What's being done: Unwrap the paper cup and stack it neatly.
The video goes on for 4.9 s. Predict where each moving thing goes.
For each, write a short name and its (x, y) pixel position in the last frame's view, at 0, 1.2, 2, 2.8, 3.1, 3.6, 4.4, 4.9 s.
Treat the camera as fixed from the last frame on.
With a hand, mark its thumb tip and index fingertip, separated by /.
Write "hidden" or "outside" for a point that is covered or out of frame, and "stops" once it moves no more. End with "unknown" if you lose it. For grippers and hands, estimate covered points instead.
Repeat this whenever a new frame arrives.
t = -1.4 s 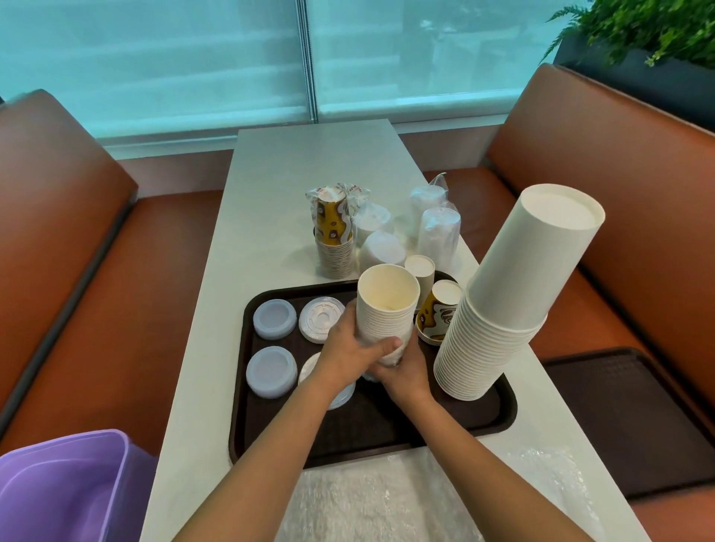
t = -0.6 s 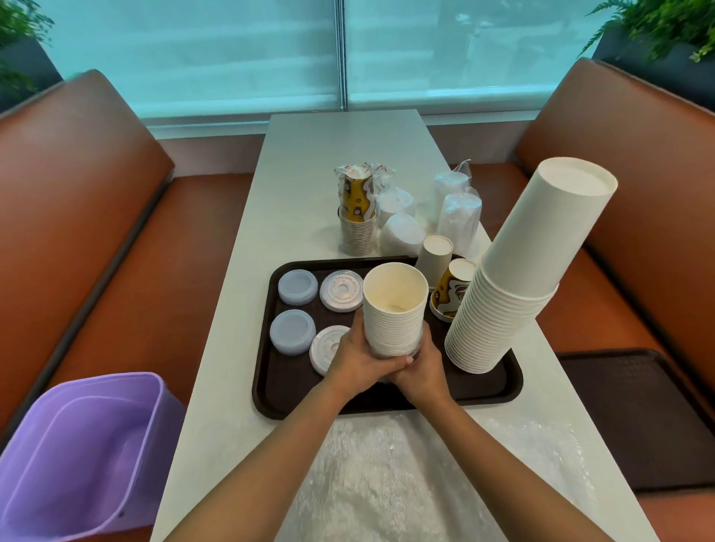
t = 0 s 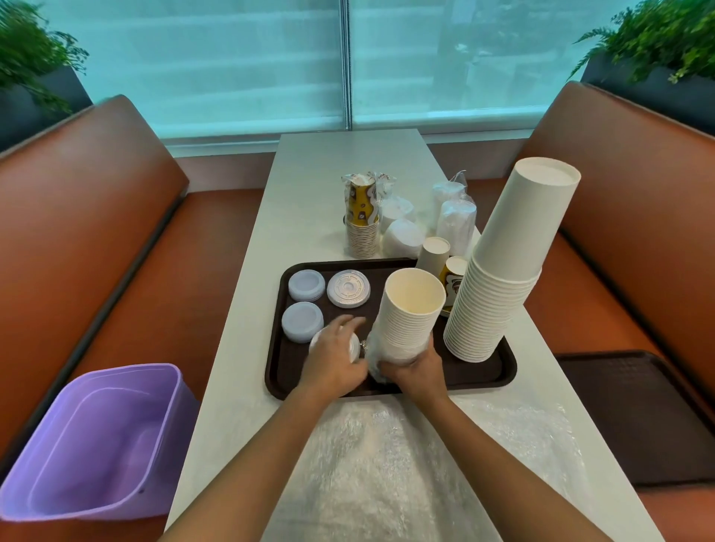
stack of white paper cups: (407, 318) (342, 317) (335, 303) (332, 305) (332, 303) (332, 299) (334, 309) (335, 303)
clear plastic cup sleeve: (381, 360) hidden (344, 347) (346, 343) (347, 345) (344, 349) stops
white plastic cup lid: (335, 346) (381, 309) stops
inverted stack of small white cups: (432, 256) (432, 256) hidden (406, 259) (394, 271) (396, 338) (377, 357) (377, 357)
few nested white paper cups: hidden hidden hidden hidden hidden hidden (321, 271) (318, 236)
left hand: (359, 359)/(355, 319) (365, 342)/(328, 297) (358, 330)/(325, 294) (354, 329)/(322, 298) (357, 331)/(322, 296) (351, 330)/(320, 295) (355, 326)/(321, 289) (355, 326)/(320, 286)
right hand: (373, 365)/(407, 325) (323, 359)/(347, 323) (415, 254)/(441, 227) (392, 270)/(422, 251) (379, 290)/(405, 258) (384, 350)/(414, 309) (341, 287)/(296, 246) (355, 253)/(319, 192)

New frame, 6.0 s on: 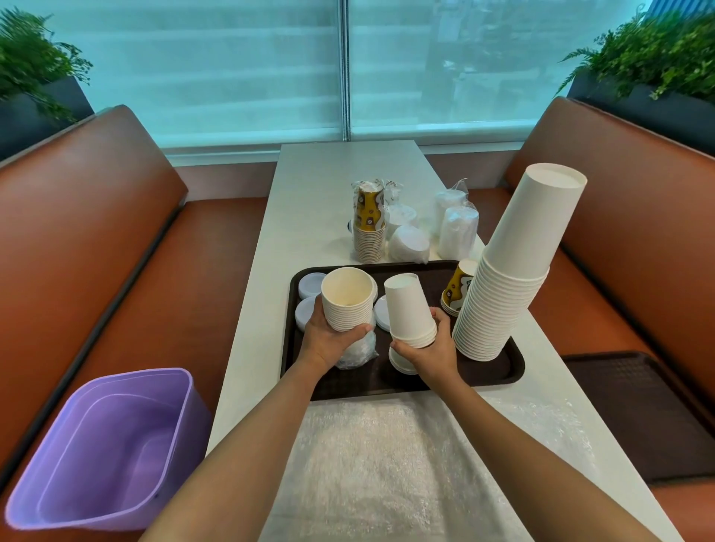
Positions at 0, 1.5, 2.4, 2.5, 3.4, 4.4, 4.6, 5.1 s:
few nested white paper cups: (410, 311) (408, 330) (408, 330) (408, 330) hidden hidden hidden hidden
few nested white paper cups: hidden (347, 285) (405, 263) (418, 285) hidden (403, 328) (403, 328) hidden
few nested white paper cups: hidden hidden hidden hidden hidden (362, 251) (390, 276) (405, 318)
left hand: (370, 326)/(332, 290) (370, 324)/(329, 290) (370, 331)/(337, 292) (370, 331)/(336, 293) (367, 315)/(341, 278) stops
right hand: (391, 344)/(424, 309) (358, 301)/(322, 261) (396, 291)/(431, 265) (402, 309)/(438, 284) (351, 297)/(358, 266) (378, 283)/(390, 236) (393, 306)/(411, 262) (390, 348)/(413, 309)

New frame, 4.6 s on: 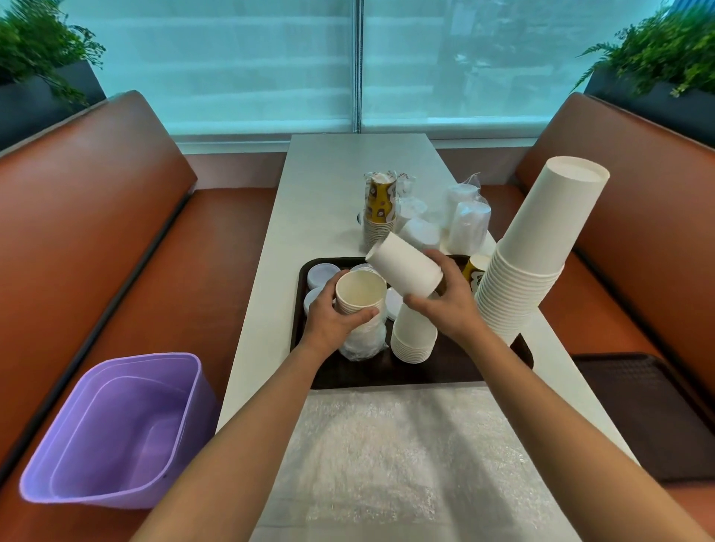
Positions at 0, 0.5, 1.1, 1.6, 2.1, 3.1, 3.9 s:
few nested white paper cups: (404, 267) (416, 310) (412, 317) (412, 317) (412, 317) hidden hidden
few nested white paper cups: hidden hidden (352, 291) (359, 279) (404, 263) hidden (417, 303)
left hand: (375, 311)/(349, 272) (374, 313)/(352, 274) (371, 314)/(350, 279) (374, 316)/(351, 283) (374, 318)/(351, 280) (377, 319)/(353, 285) (378, 322)/(354, 286)
right hand: (405, 298)/(424, 255) (399, 340)/(423, 302) (343, 315)/(343, 275) (352, 286)/(341, 242) (399, 295)/(425, 261) (362, 283)/(363, 249) (391, 260)/(401, 211)

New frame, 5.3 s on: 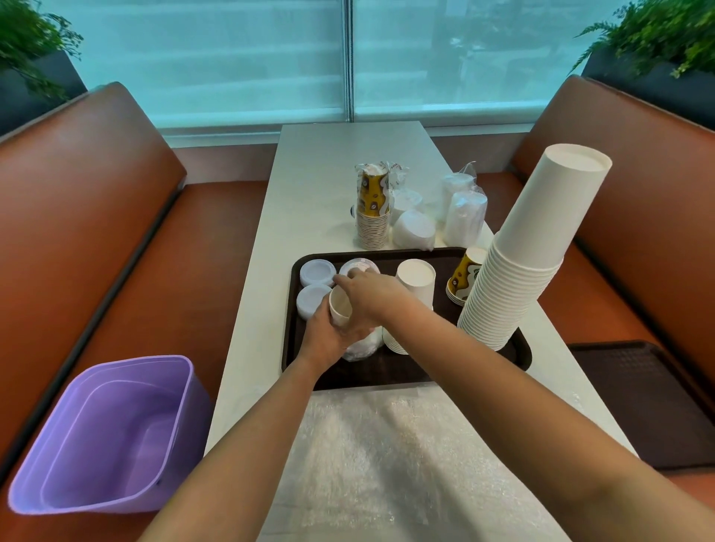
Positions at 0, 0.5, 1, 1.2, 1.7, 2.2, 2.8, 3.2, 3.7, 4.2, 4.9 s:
clear plastic cup sleeve: (363, 345) (363, 343) (363, 344) (364, 344) (365, 343) (364, 347) (367, 348) (369, 346) (371, 346) (371, 348) (350, 358)
few nested white paper cups: (344, 302) (350, 254) (407, 258) (407, 258) (417, 283) (418, 281) hidden hidden hidden hidden hidden
few nested white paper cups: hidden hidden hidden hidden hidden (344, 307) (340, 263) (402, 226) (438, 261) (423, 272) (426, 269)
left hand: (356, 311)/(353, 301) (374, 328)/(349, 293) (373, 329)/(347, 290) (372, 328)/(346, 291) (374, 332)/(346, 292) (346, 308)/(358, 309) (372, 339)/(348, 306) (372, 342)/(346, 305) (373, 349)/(350, 313) (371, 352)/(348, 320) (348, 364)/(341, 322)
right hand: (343, 328)/(333, 278) (363, 269)/(350, 208) (392, 293)/(429, 259) (395, 291)/(426, 256) (403, 305)/(440, 272) (333, 330)/(342, 286) (334, 285)/(325, 223) (395, 261)/(434, 223) (407, 288)/(434, 256) (402, 303)/(428, 266) (345, 353)/(359, 305)

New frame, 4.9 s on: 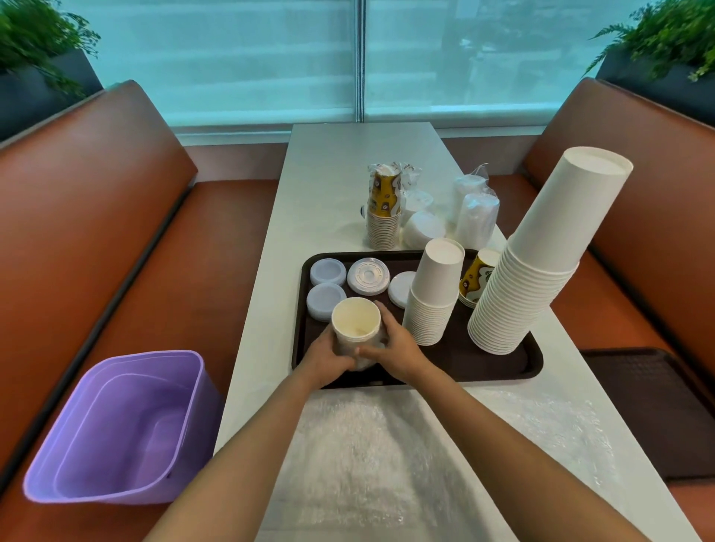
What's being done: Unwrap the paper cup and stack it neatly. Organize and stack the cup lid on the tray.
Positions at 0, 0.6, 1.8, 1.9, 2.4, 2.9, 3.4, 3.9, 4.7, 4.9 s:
stack of white paper cups: (356, 324) (353, 324) (397, 211) (423, 198) (442, 243) hidden hidden hidden hidden hidden
clear plastic cup sleeve: (360, 359) (360, 359) (366, 350) (366, 350) (367, 348) (387, 337) (391, 333) (396, 384) (520, 535) outside
left hand: (358, 365)/(352, 322) (372, 360)/(350, 318) (371, 357)/(362, 337) (371, 357)/(362, 337) (370, 354)/(361, 335) (356, 311)/(357, 309) (339, 326)/(352, 313) (318, 368)/(337, 362) (320, 469)/(294, 415) (296, 489)/(272, 434)
right hand: (355, 353)/(369, 306) (345, 337)/(356, 279) (405, 249)/(430, 196) (419, 239)/(454, 192) (418, 281)/(452, 249) (408, 318)/(425, 284) (446, 342)/(418, 356) (478, 394)/(473, 399) (655, 445)/(631, 443) (647, 464)/(649, 472)

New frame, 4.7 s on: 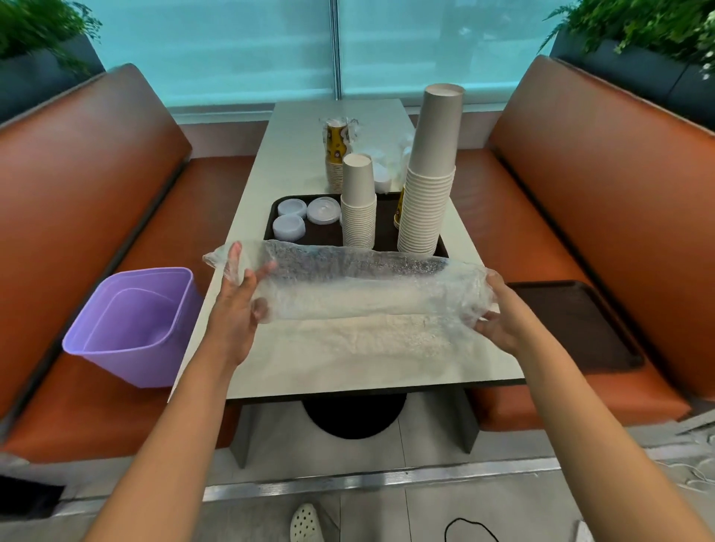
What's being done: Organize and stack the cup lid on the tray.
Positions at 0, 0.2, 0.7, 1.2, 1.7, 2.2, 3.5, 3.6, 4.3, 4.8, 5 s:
clear plastic cup sleeve: (357, 285) (355, 296) (362, 302) (350, 305) (353, 328) (348, 331) (375, 332) stops
inverted stack of small white cups: (357, 203) (357, 203) (357, 203) (357, 203) (357, 203) (357, 203) (357, 203) (357, 203) (366, 195) (386, 173) (384, 169)
left hand: (250, 264)/(237, 240) (236, 273)/(224, 251) (208, 263)/(228, 271) (181, 264)/(169, 276) (316, 328)/(312, 303) (269, 318)/(259, 295) (265, 274)/(257, 262) (284, 258)/(276, 242) (383, 215)/(356, 186) (398, 193)/(379, 168) (398, 190)/(375, 163)
right hand: (481, 277)/(474, 284) (483, 295)/(481, 298) (491, 302)/(486, 307) (469, 287)/(470, 297) (416, 287)/(428, 266) (408, 312)/(417, 294) (427, 308)/(445, 293) (426, 295)/(442, 279) (400, 229)/(441, 198) (401, 223)/(436, 204) (401, 225)/(436, 207)

